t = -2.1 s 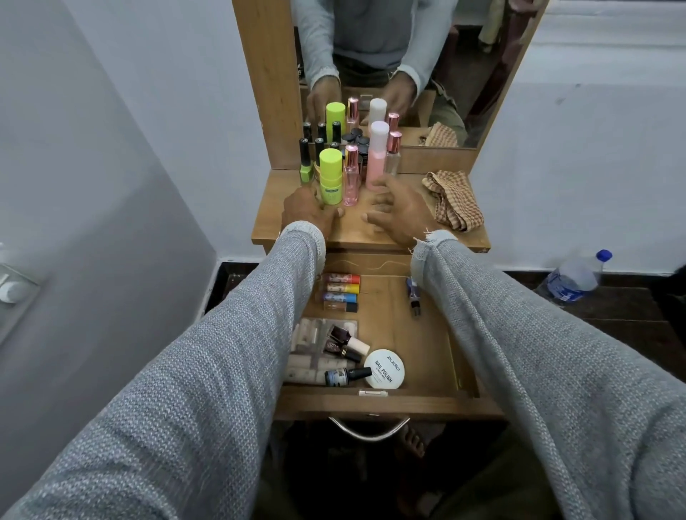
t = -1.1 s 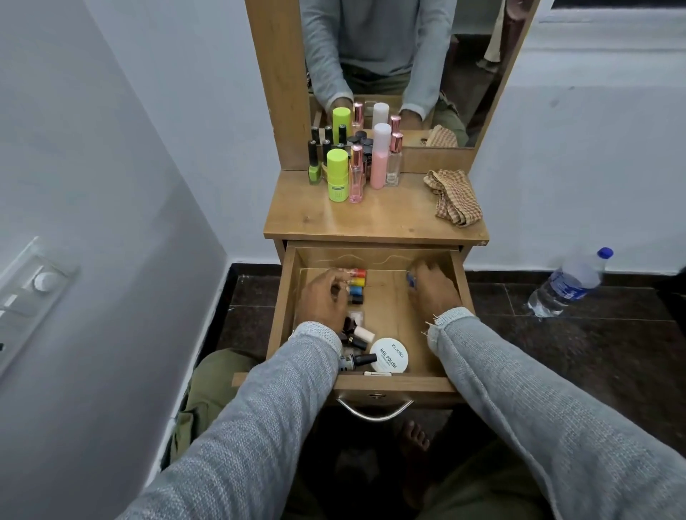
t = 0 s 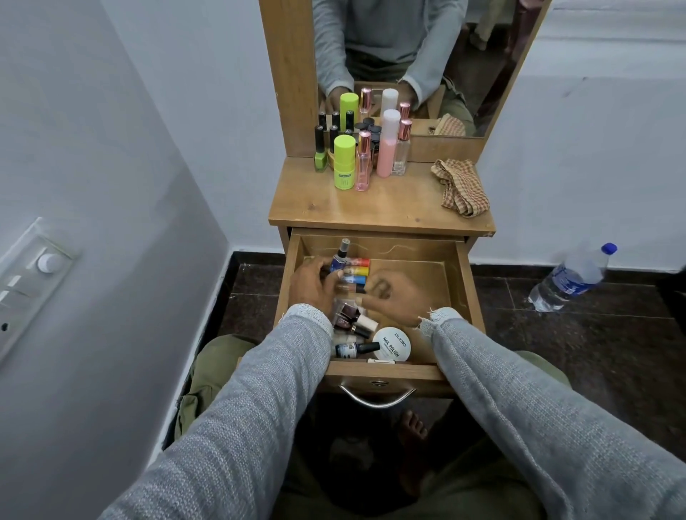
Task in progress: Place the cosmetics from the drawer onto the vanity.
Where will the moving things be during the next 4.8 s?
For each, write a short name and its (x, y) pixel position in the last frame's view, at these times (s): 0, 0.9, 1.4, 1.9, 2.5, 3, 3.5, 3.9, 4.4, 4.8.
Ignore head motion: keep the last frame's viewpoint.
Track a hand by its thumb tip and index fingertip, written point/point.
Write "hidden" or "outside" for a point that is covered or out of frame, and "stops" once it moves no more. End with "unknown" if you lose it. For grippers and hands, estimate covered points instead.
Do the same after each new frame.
small blue spray bottle: (339, 258) (350, 264) (358, 267) (359, 269) (359, 267) (379, 191) (389, 172) stops
dark nail polish with white cap: (359, 318) (367, 308) (398, 285) (395, 285) (391, 274) (413, 199) (406, 175) (403, 167) stops
left hand: (335, 273)/(332, 262) (349, 280)/(344, 270) (354, 282)/(350, 275) (354, 284)/(350, 275) (357, 282)/(353, 278) (381, 206)/(373, 203) (392, 188)/(381, 183) (389, 180)/(383, 180) (385, 198)/(383, 189) (363, 276)/(371, 260)
right hand: (359, 300)/(366, 293) (369, 310)/(373, 308) (398, 285)/(400, 276) (395, 299)/(399, 286) (393, 292)/(399, 288) (406, 218)/(415, 210) (402, 192)/(410, 197) (396, 181)/(407, 185) (407, 197)/(417, 176) (389, 286)/(399, 280)

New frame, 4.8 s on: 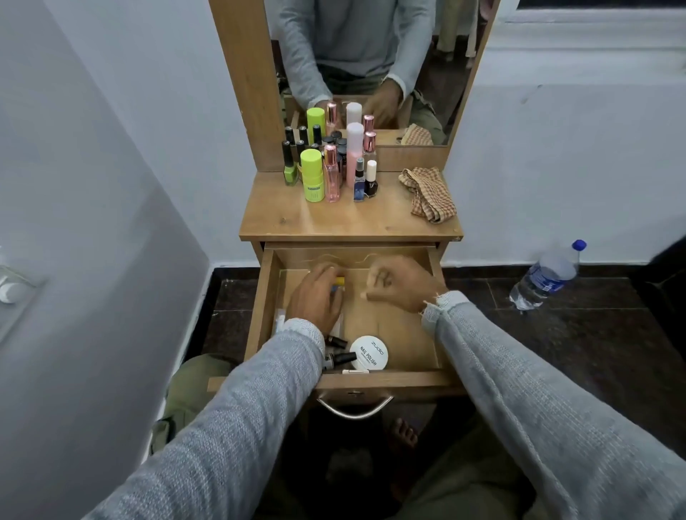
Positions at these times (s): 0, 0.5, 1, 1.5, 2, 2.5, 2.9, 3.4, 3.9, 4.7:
round white jar: (369, 354) (372, 324) (370, 321) (296, 249) (273, 206) stops
maroon nail polish with black cap: (336, 342) (336, 342) (336, 342) (336, 342) (336, 342) (336, 342) (336, 342) (324, 338) (327, 321) (315, 305)
pale blue nail polish with black cap: (339, 360) (339, 360) (339, 360) (339, 360) (339, 360) (339, 360) (339, 360) (339, 360) (339, 360) (332, 343)
left hand: (336, 286)/(344, 271) (337, 296)/(342, 284) (370, 338)/(368, 294) (313, 261)/(281, 238) (293, 214)/(254, 199) (295, 215)/(252, 202) (291, 231)/(234, 197) (308, 306)/(318, 288) (328, 326)/(332, 311) (323, 313)/(317, 310)
right hand: (362, 296)/(371, 289) (379, 320)/(389, 313) (389, 293)/(392, 297) (384, 298)/(389, 297) (385, 301)/(387, 299) (386, 303)/(389, 301) (375, 306)/(378, 302) (334, 341)/(347, 350) (336, 310)/(350, 324) (347, 335)/(349, 331)

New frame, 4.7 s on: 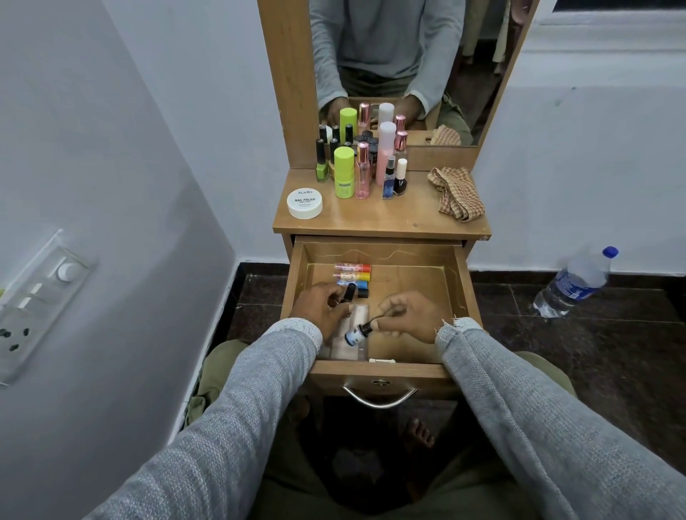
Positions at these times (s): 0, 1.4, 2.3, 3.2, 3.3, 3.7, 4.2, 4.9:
maroon nail polish with black cap: (342, 297) (367, 195) (378, 184) stops
pale blue nail polish with black cap: (358, 333) (406, 189) (402, 184) stops
blue lip balm tube: (354, 284) (354, 284) (354, 284) (354, 284) (354, 284) (354, 284) (352, 287) (366, 224)
clear amber vial with black cap: (361, 293) (361, 293) (361, 293) (361, 293) (361, 293) (353, 293) (370, 297) (388, 287)
left hand: (349, 305)/(344, 302) (374, 207)/(361, 199) (376, 196)/(372, 194) (338, 279)/(343, 276) (334, 280)/(342, 278) (332, 289)/(339, 274) (330, 287)/(336, 275) (337, 230)/(347, 220)
right hand: (373, 327)/(375, 323) (401, 205)/(409, 194) (402, 197)/(407, 197) (408, 240)/(405, 232) (397, 262)/(394, 256) (370, 295)/(357, 286) (385, 292)/(378, 282) (396, 293)/(394, 285)

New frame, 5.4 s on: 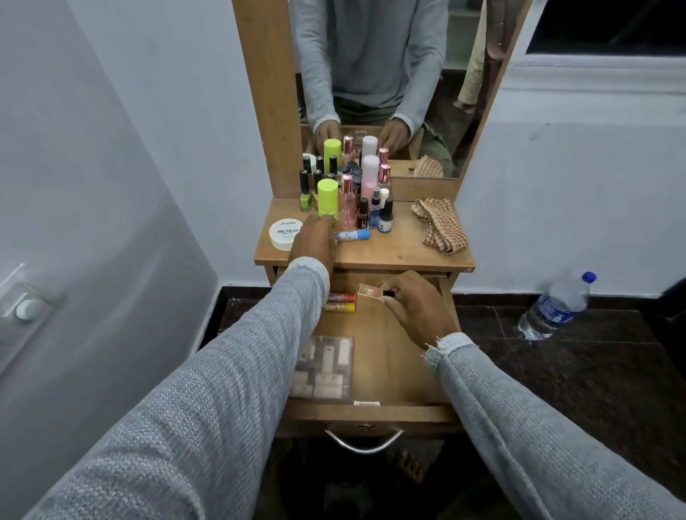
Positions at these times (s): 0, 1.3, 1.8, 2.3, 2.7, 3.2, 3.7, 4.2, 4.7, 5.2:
clear amber vial with black cap: (375, 292) (353, 242) stops
yellow lip balm tube: (340, 307) (340, 307) (340, 307) (342, 311) (352, 317) (394, 259) (399, 229) stops
red lip balm tube: (342, 297) (342, 297) (342, 297) (342, 297) (342, 297) (342, 297) (343, 304) (347, 300) (367, 297) (419, 241)
left hand: (332, 238)/(334, 224) (315, 306)/(318, 299) (311, 307)/(316, 295) (311, 311)/(323, 299) (331, 311)/(335, 309) (333, 306)/(338, 300) (316, 308)/(334, 283) (329, 305)/(336, 295) (352, 306)/(353, 293) (340, 313)/(346, 313)
right hand: (383, 298)/(383, 291) (365, 245)/(363, 238) (373, 254)/(376, 240) (361, 318)/(357, 302) (361, 320)/(356, 306) (394, 271)/(401, 263) (397, 229)/(410, 227) (394, 240)/(403, 229) (380, 297)/(375, 287) (424, 245)/(428, 239)

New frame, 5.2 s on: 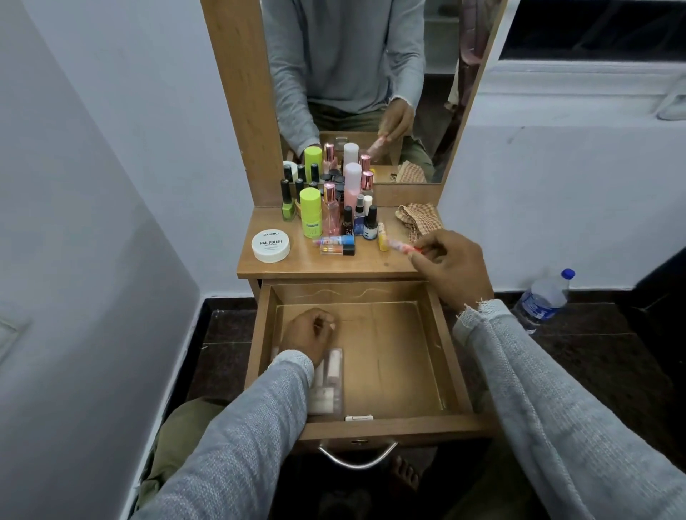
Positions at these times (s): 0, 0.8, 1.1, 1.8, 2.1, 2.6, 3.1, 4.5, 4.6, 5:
round white jar: (270, 244) (270, 244) (270, 244) (270, 244) (270, 244) (270, 244) (270, 244) (256, 233) (245, 226) (261, 248)
red lip balm tube: (405, 249) (393, 235) stops
clear plastic cosmetics case: (323, 385) (323, 385) (323, 385) (315, 382) (322, 364) (327, 356) (320, 363) (300, 287) (289, 279) (279, 262)
left hand: (328, 324)/(334, 323) (327, 336)/(337, 334) (325, 337)/(336, 335) (292, 344)/(309, 328) (295, 352)/(311, 327) (304, 363)/(316, 333) (309, 367)/(319, 345) (274, 245)/(240, 217) (262, 237)/(226, 208) (277, 265)/(242, 226)
right hand: (411, 253)/(414, 247) (394, 249)/(398, 226) (396, 253)/(400, 230) (325, 383)/(335, 352) (339, 368)/(348, 343) (336, 367)/(354, 332) (333, 370)/(338, 341) (325, 291)/(329, 278) (308, 285)/(315, 274) (279, 266)/(304, 266)

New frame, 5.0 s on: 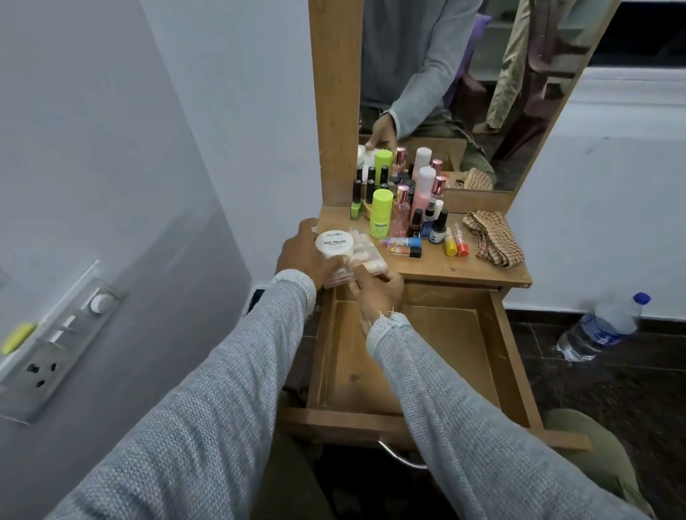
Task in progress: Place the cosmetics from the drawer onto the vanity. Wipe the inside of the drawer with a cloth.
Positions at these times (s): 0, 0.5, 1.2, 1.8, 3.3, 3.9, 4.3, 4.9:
round white jar: (334, 243) (333, 241) (335, 224) stops
clear plastic cosmetics case: (352, 257) (337, 255) (337, 237) stops
brown checkered cloth: (494, 238) (494, 238) (494, 238) (494, 238) (487, 224) (482, 223) (491, 234) (386, 318)
left hand: (348, 260)/(317, 221) (335, 283)/(304, 234) (327, 260)/(313, 237) (326, 262)/(311, 236) (428, 285)/(427, 264) (441, 281)/(444, 263) (374, 302)/(380, 291) (330, 297)/(332, 291)
right hand: (351, 262)/(372, 264) (349, 270)/(364, 271) (359, 258)/(365, 265) (359, 258)/(364, 266) (489, 229)/(495, 216) (486, 235)/(484, 219) (496, 238)/(490, 221) (404, 327)/(382, 310)

